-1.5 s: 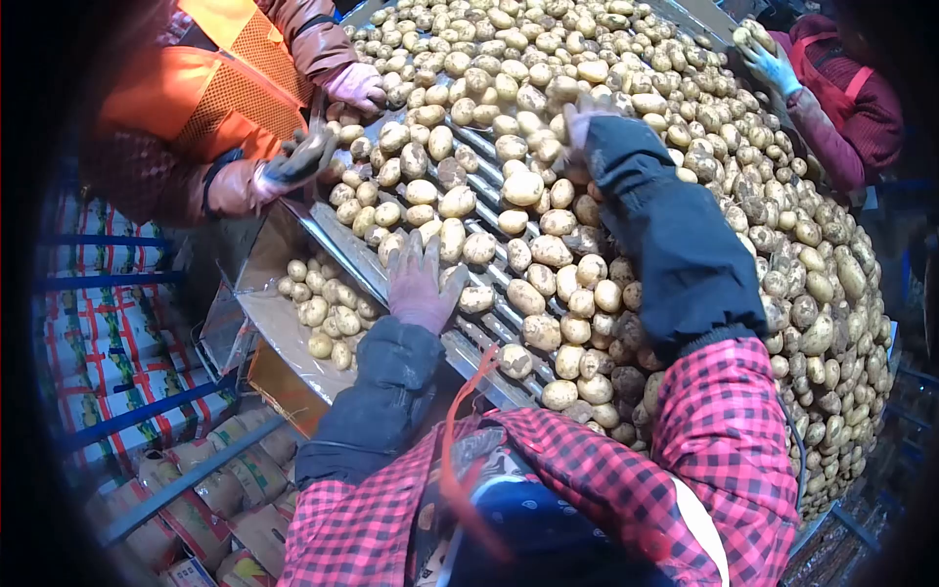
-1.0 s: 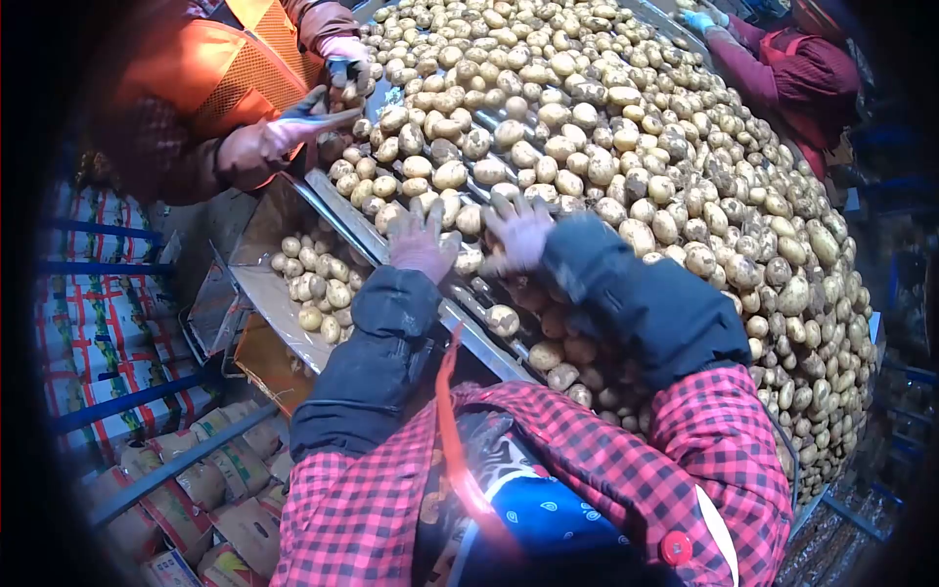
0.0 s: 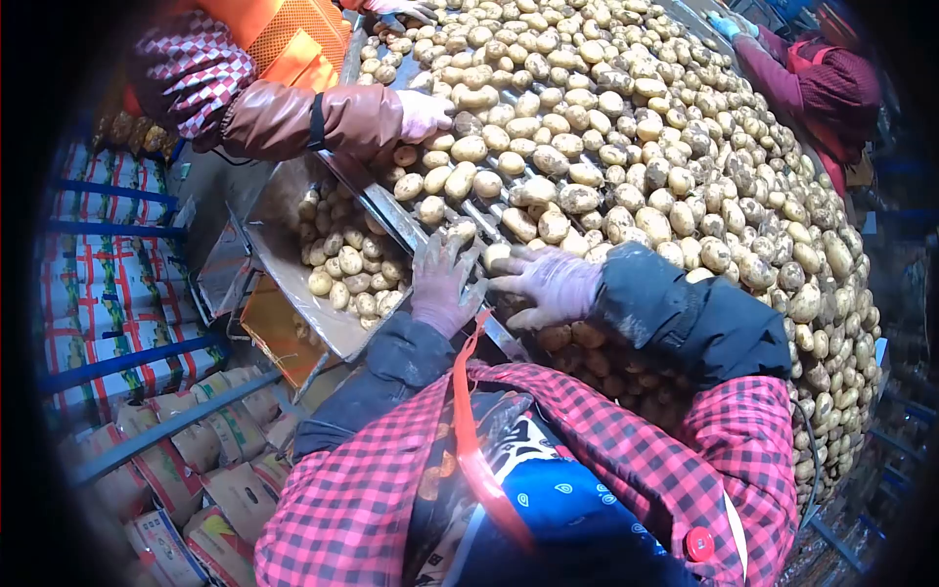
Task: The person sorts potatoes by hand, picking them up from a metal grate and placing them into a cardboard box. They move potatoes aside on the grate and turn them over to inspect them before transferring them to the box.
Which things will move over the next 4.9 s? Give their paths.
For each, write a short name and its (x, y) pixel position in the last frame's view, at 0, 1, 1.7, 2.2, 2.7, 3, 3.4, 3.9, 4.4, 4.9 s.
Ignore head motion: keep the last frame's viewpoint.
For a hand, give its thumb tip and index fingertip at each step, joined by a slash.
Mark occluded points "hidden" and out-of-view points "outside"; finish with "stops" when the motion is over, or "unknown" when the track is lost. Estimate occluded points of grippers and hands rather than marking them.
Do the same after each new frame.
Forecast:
small pale oval potato: hidden (510, 306) (452, 319) (444, 306) (412, 315) (296, 309) hidden hidden hidden hidden
left hand: (481, 284)/(474, 249) (481, 292)/(493, 267) (446, 304)/(464, 284) (403, 283)/(439, 260) (394, 298)/(422, 299) (278, 302)/(298, 294) (394, 278)/(378, 250) (489, 315)/(488, 280) (502, 252)/(505, 220) (507, 253)/(506, 212)
right hand: (518, 319)/(496, 275) (528, 144)/(531, 133) (457, 147)/(453, 129) (482, 204)/(467, 172) (490, 205)/(488, 173) (520, 284)/(513, 253) (537, 282)/(547, 224) (530, 331)/(528, 296) (515, 346)/(508, 312) (543, 213)/(544, 181)

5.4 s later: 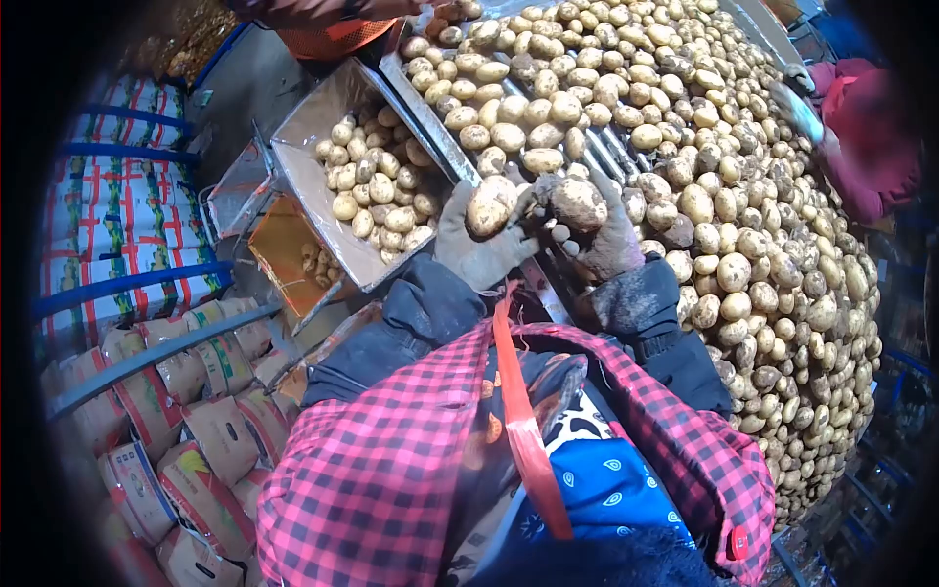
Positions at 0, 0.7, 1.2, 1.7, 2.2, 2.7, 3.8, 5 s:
large pale potato with dirt spots: (491, 207) (275, 271) hidden hidden hidden hidden hidden hidden
muddy oval potato: (578, 204) (305, 251) hidden hidden hidden hidden hidden hidden
small yellow potato: hidden hidden hidden (580, 229) (559, 236) (543, 250) (523, 233) (524, 262)
left hand: (460, 181)/(517, 172) (261, 235)/(278, 212) (523, 235)/(525, 201) (490, 163)/(491, 140) (541, 227)/(551, 217) (526, 221)/(556, 220) (516, 209)/(539, 220) (528, 229)/(550, 234)
right hand: (604, 173)/(565, 179) (648, 206)/(638, 185) (551, 270)/(560, 225) (588, 257)/(616, 211) (593, 222)/(591, 208) (565, 252)/(566, 206) (655, 68)/(662, 55) (561, 215)/(551, 192)

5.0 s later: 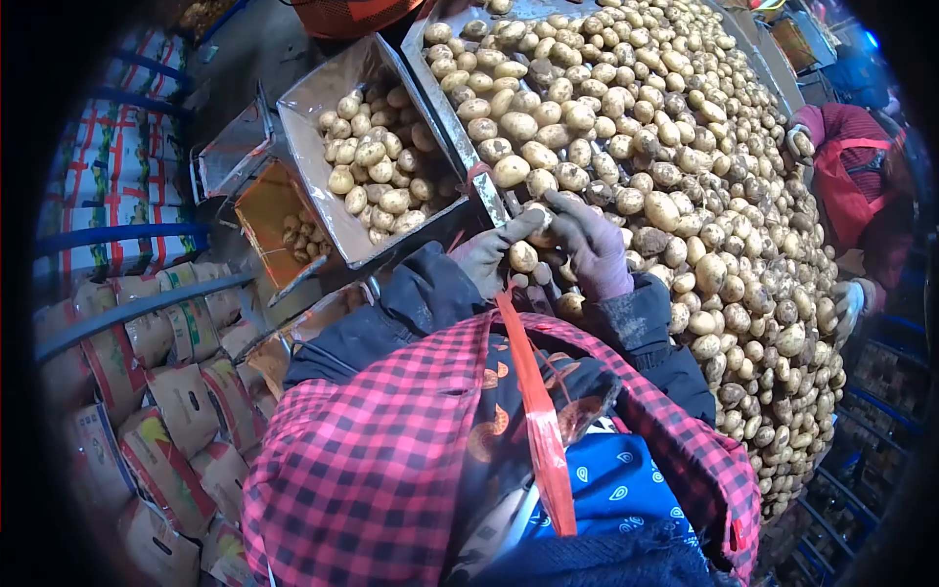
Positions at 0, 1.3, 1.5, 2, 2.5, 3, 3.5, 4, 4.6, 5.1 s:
small yellow potato: (522, 257) (516, 240) (516, 237) (521, 274) (433, 220) (374, 240) hidden hidden hidden hidden
large pale oval potato: (538, 223) (556, 247) (536, 208) (548, 254) (437, 168) hidden hidden hidden hidden hidden
left hand: (532, 226)/(551, 234) (565, 255)/(561, 249) (532, 201)/(548, 220) (543, 239)/(555, 264) (411, 179)/(460, 187) (345, 216)/(365, 209) (398, 202)/(386, 179) (566, 205)/(573, 170) (562, 255)/(570, 210) (561, 247)/(567, 207)
right hand: (565, 217)/(559, 194) (584, 222)/(566, 235) (569, 229)/(578, 187) (544, 224)/(540, 218) (606, 207)/(564, 209) (555, 215)/(527, 221) (684, 266)/(691, 248) (640, 200)/(674, 180) (612, 171)/(630, 152) (590, 138)/(606, 106)

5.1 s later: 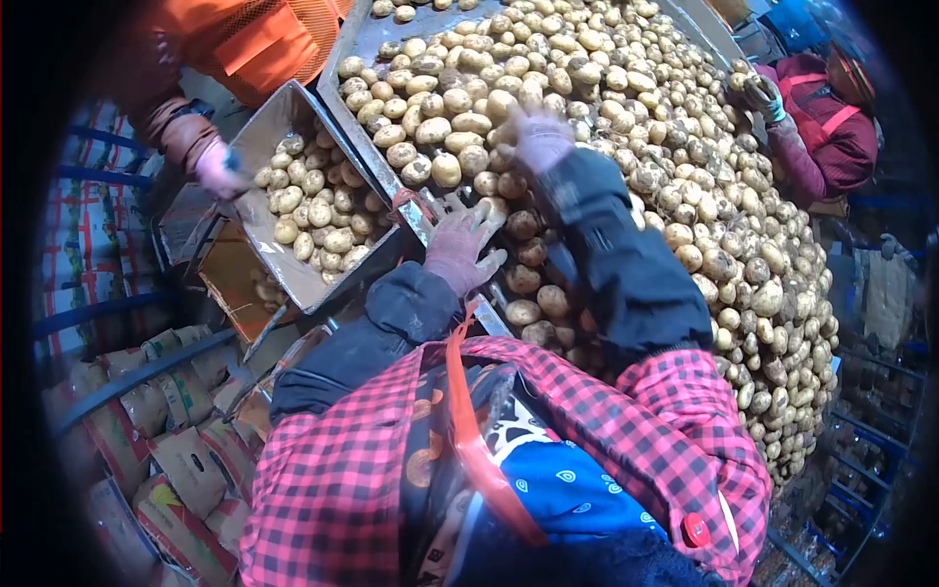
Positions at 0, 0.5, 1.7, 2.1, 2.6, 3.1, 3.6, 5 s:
smooth round yellow potato: (491, 213) (483, 263) (450, 298) (437, 299) (293, 333) hidden hidden hidden
large mud-speckled potato: hidden hidden (466, 256) (453, 254) (272, 302) hidden hidden hidden
left hand: (496, 256)/(495, 214) (475, 226)/(504, 237) (437, 249)/(483, 248) (416, 250)/(461, 244) (264, 304)/(284, 276) (288, 261)/(286, 247) (429, 198)/(427, 168) (456, 158)/(448, 150)
right hand: (504, 139)/(514, 102) (556, 174)/(560, 131) (516, 192)/(519, 150) (514, 248)/(512, 214) (512, 245)/(508, 204) (467, 279)/(470, 225) (557, 280)/(576, 238) (552, 85)/(570, 56)

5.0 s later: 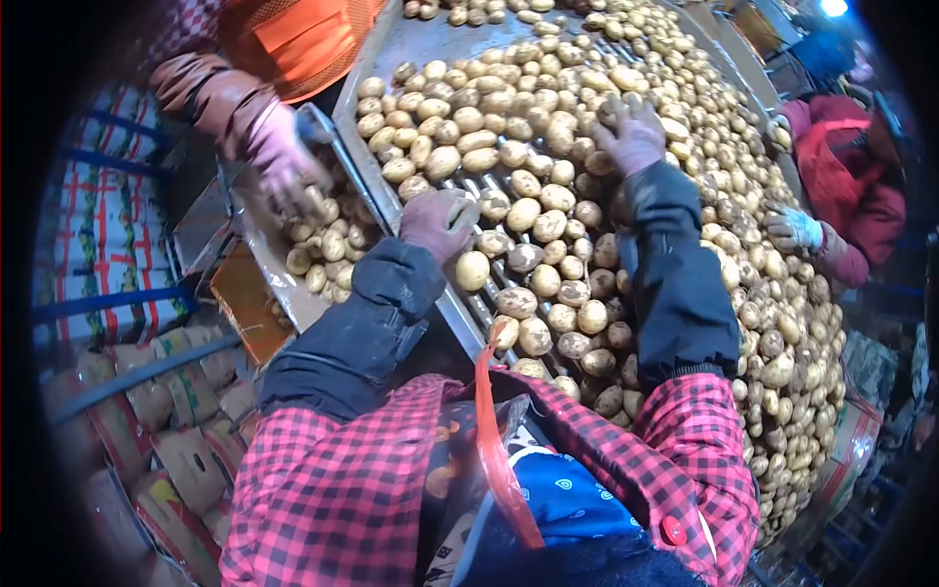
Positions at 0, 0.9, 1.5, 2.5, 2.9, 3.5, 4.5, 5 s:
oblong potato with dark patches: (471, 270) (471, 270) (471, 270) (471, 270) (471, 270) (467, 338) (385, 347) (251, 313)
left hand: (474, 212)/(466, 202) (473, 211)/(471, 196) (468, 208)/(469, 194) (497, 238)/(492, 197) (462, 319)/(508, 318) (435, 324)/(473, 322) (330, 351)/(358, 335) (271, 341)/(283, 324)
right hand: (581, 134)/(602, 102) (539, 165)/(553, 135) (626, 162)/(665, 145) (589, 214)/(609, 181) (569, 242)/(585, 194) (499, 257)/(493, 230) (404, 290)/(386, 285) (536, 341)/(527, 321)

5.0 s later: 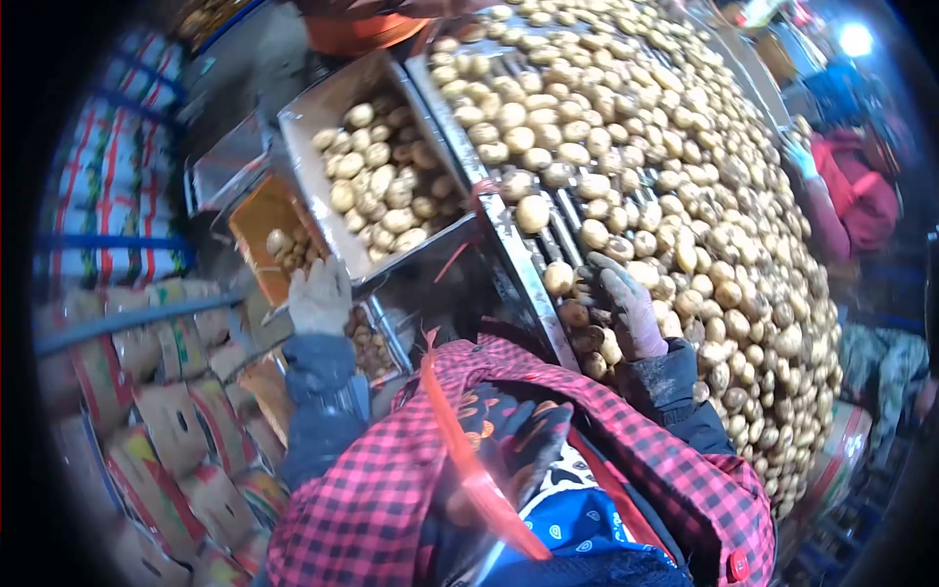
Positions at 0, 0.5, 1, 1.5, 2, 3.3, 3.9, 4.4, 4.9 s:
smooth yellow oval potato: hidden hidden hidden hidden (607, 260) (463, 293) hidden hidden hidden
left hand: (304, 268)/(321, 252) (555, 289)/(557, 273) (534, 245)/(543, 230) (569, 299)/(580, 281) (529, 269)/(542, 258) (449, 247)/(486, 240) (497, 292)/(507, 270) (383, 204)/(370, 180) (350, 204)/(346, 172)
right hand: (606, 272)/(592, 258) (570, 280)/(571, 243) (585, 305)/(594, 274) (646, 296)/(652, 281) (598, 267)/(600, 238) (582, 250)/(549, 236) (662, 253)/(679, 231) (568, 272)/(584, 235) (581, 257)/(585, 231)

